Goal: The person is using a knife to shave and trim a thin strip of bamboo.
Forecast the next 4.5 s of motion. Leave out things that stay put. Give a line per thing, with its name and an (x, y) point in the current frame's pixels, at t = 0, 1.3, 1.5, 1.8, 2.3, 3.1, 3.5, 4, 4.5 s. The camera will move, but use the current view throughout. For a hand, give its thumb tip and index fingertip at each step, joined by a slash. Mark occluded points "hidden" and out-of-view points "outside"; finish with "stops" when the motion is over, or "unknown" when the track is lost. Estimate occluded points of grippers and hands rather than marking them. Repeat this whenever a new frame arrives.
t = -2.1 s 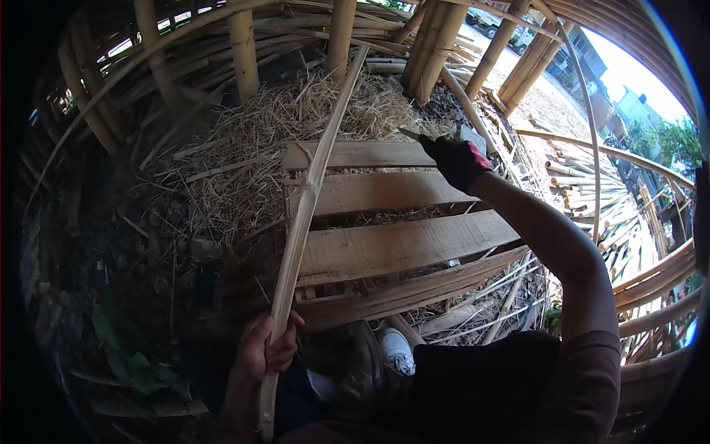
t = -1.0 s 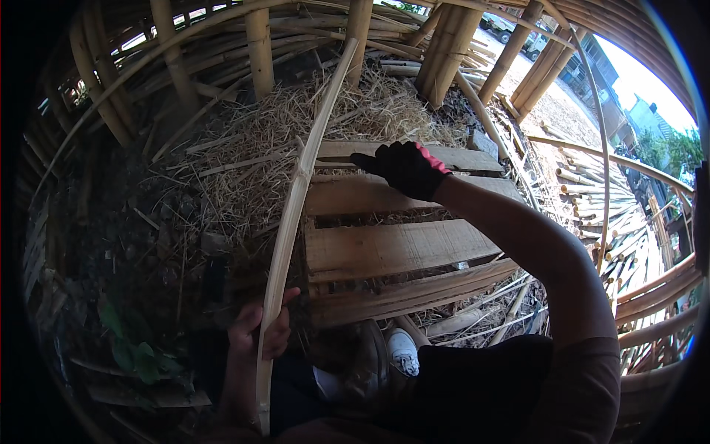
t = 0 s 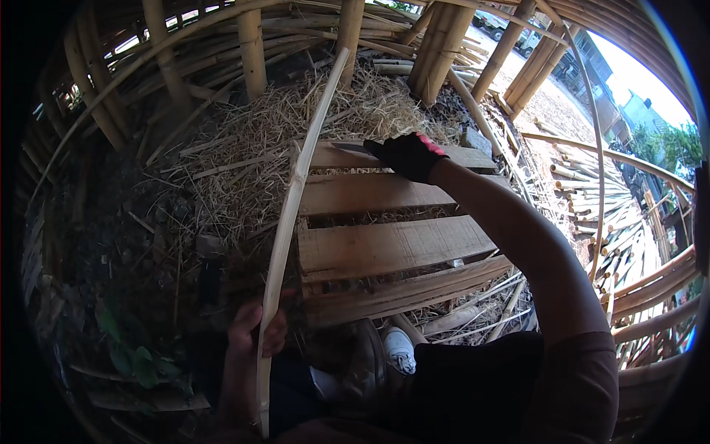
thin bamboo strip: (286, 225) (382, 249) (377, 255) (374, 261) (407, 262) (408, 250) (418, 252) (409, 250) (404, 244)
knife: (362, 149) (363, 295) (352, 304) (378, 225) (440, 169) (378, 318) (373, 330) (381, 315) (377, 306)
left hand: (255, 301)/(288, 286) (342, 325)/(347, 345) (337, 325)/(343, 346) (331, 322)/(348, 345) (347, 347)/(363, 364) (361, 347)/(365, 353) (359, 349)/(359, 356) (349, 336)/(356, 360) (350, 333)/(357, 356)
right hand: (389, 154)/(374, 143) (391, 301)/(389, 293) (383, 304)/(379, 297) (400, 232)/(396, 227) (450, 177)/(449, 175) (390, 313)/(419, 293) (392, 336)/(414, 318) (399, 315)/(414, 294) (395, 312)/(416, 301)

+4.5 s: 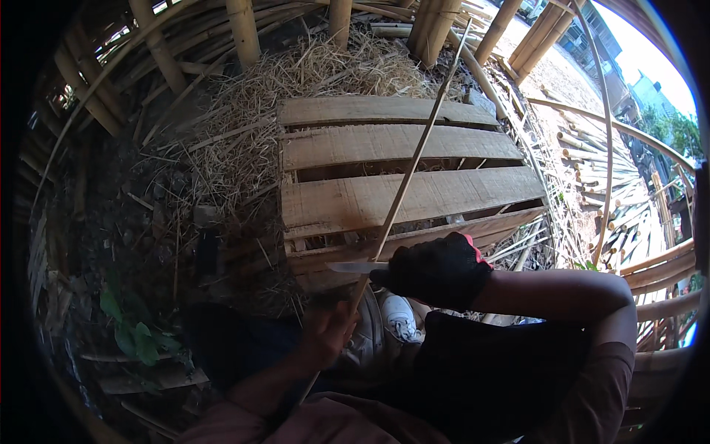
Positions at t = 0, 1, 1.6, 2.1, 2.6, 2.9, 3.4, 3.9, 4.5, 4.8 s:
thin bamboo strip: (397, 202) (396, 209) (424, 209) (433, 216) (432, 214) (428, 213) (424, 219) (429, 217) (429, 208) (411, 191)
knife: (368, 268) (437, 121) (469, 120) (496, 129) (532, 80) (504, 103) (473, 123) (506, 99) (495, 91) (481, 61)
left hand: (341, 297)/(350, 322) (332, 286)/(342, 322) (354, 279)/(361, 314) (359, 282)/(364, 314) (352, 289)/(354, 321) (351, 292)/(353, 324) (354, 295)/(355, 322) (357, 303)/(350, 330) (357, 313)/(343, 323) (412, 212)/(393, 160)
right hand: (387, 274)/(410, 263) (457, 146)/(466, 141) (480, 112)/(498, 128) (493, 118)/(510, 132) (534, 89)/(547, 102) (515, 100)/(524, 106) (476, 110)/(480, 120) (489, 116)/(490, 129) (479, 105)/(478, 120) (465, 79)/(460, 102)

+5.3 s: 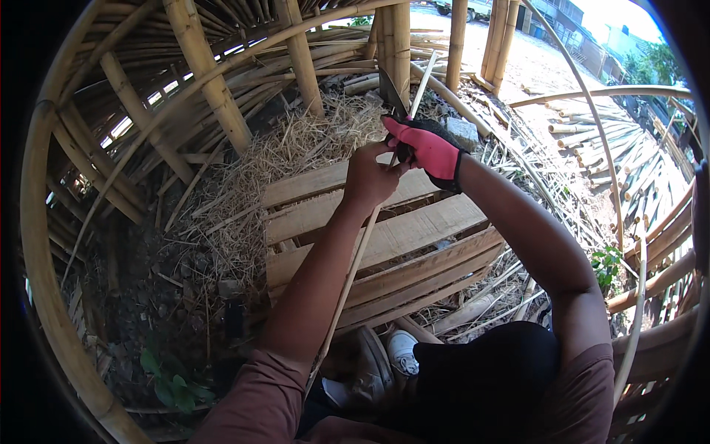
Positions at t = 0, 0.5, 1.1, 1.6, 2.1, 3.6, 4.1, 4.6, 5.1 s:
thin bamboo strip: (367, 231) (369, 225) (372, 223) (360, 233) (358, 234) (367, 238) (366, 245) (355, 252) (365, 253)
knife: (394, 100) (435, 97) (405, 167) (390, 157) (387, 161) (388, 166) (382, 169) (362, 188) (368, 171)
left hand: (406, 162)/(398, 145) (382, 141)/(388, 147) (374, 130)/(386, 149) (375, 136)/(384, 159) (362, 138)/(373, 161) (334, 182)/(327, 191) (364, 340)/(335, 324) (340, 324)/(347, 326) (341, 329)/(348, 333)
right hand: (390, 118)/(383, 134) (445, 82)/(430, 123) (424, 170)/(433, 181) (393, 161)/(415, 159) (387, 165)/(412, 161) (388, 173)/(402, 181) (378, 181)/(392, 198) (363, 201)/(382, 211) (376, 173)/(399, 199)

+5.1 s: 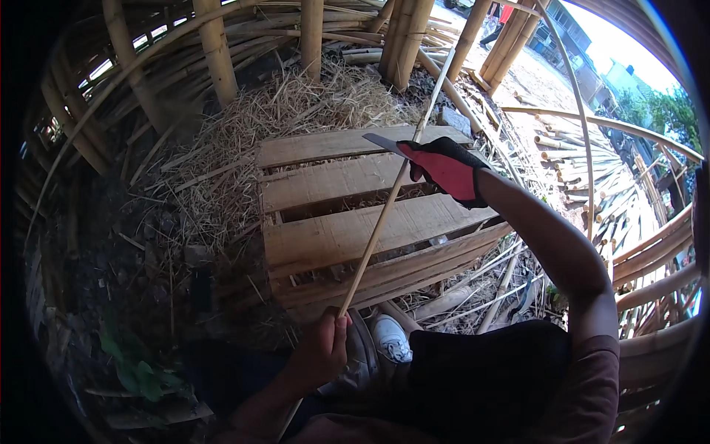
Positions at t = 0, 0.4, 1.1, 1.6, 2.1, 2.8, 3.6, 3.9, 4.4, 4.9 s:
thin bamboo strip: (376, 233) (377, 233) (368, 234) (371, 237) (368, 239) (372, 241) (372, 227) (383, 224) (379, 250) (358, 223)
knife: (388, 145) (387, 150) (363, 220) (370, 179) (368, 174) (372, 188) (409, 133) (454, 79) (441, 183) (414, 184)
left hand: (341, 315)/(345, 319) (340, 317)/(340, 326) (343, 315)/(341, 320) (343, 314)/(342, 318) (340, 315)/(341, 322) (344, 316)/(343, 320) (310, 321)/(306, 323) (312, 314)/(303, 316) (276, 309)/(263, 316) (245, 286)/(238, 282)
right hand: (398, 149)/(414, 180) (399, 149)/(420, 179) (387, 200)/(413, 235) (384, 180)/(403, 206) (381, 184)/(401, 215) (385, 209)/(389, 196) (434, 131)/(425, 125) (461, 94)/(460, 96) (446, 194)/(447, 171) (425, 195)/(425, 178)

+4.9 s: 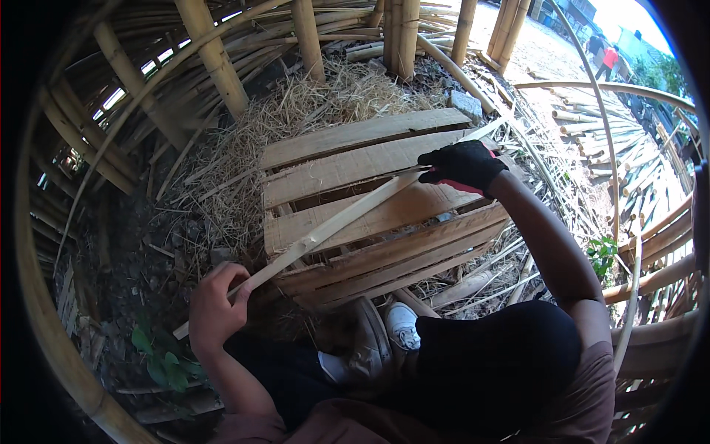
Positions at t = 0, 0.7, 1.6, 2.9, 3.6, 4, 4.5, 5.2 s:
thin bamboo strip: (355, 211) (371, 203) (376, 206) (389, 214) (379, 207) (385, 205) (386, 206) (378, 210)
knife: (416, 169) (437, 146) (409, 172) (452, 155) (429, 163) (436, 167) (447, 160) (417, 183)
left hand: (251, 274)/(246, 271) (346, 223)/(340, 212) (370, 208)/(365, 203) (384, 223)/(378, 221) (377, 210)/(370, 203) stops
right hand: (427, 179)/(428, 161) (445, 154)/(452, 158) (436, 148)/(448, 171) (451, 158)/(463, 168) (441, 165)/(449, 180) (433, 172)/(445, 190) (438, 172)/(448, 189) (435, 186)/(441, 210)

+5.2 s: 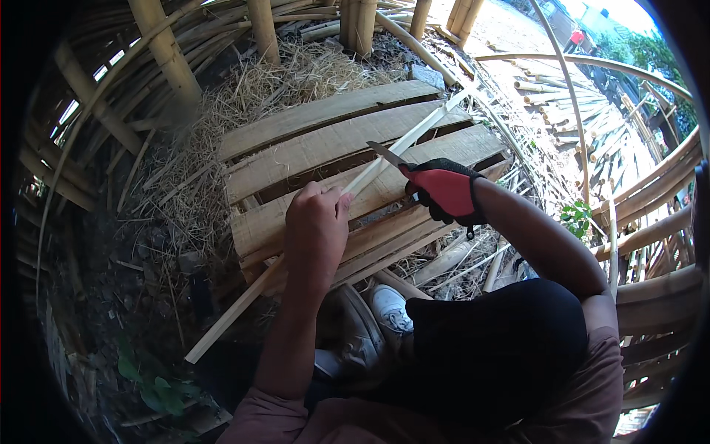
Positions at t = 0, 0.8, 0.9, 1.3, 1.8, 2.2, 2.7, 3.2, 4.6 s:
thin bamboo strip: (353, 191) (360, 192) (354, 194) (356, 192) (365, 198) (368, 197) (379, 164) (399, 121) (386, 175)
knife: (392, 158) (453, 129) (439, 131) (388, 162) (378, 180) (437, 135) (404, 144) (345, 162) (379, 135)
left hand: (351, 192)/(342, 187) (356, 197)/(349, 192) (352, 197)/(345, 194) (353, 198)/(345, 195) (360, 212)/(359, 200) (361, 213)/(362, 198) (335, 212)/(329, 201) (331, 289)/(320, 279) (334, 285)/(348, 309)
right hand: (411, 160)/(419, 185) (461, 131)/(461, 128) (448, 136)/(450, 134) (409, 168)/(408, 162) (402, 185)/(401, 179) (450, 142)/(448, 138) (415, 131)/(423, 103) (376, 182)/(394, 173) (405, 111)/(416, 148)

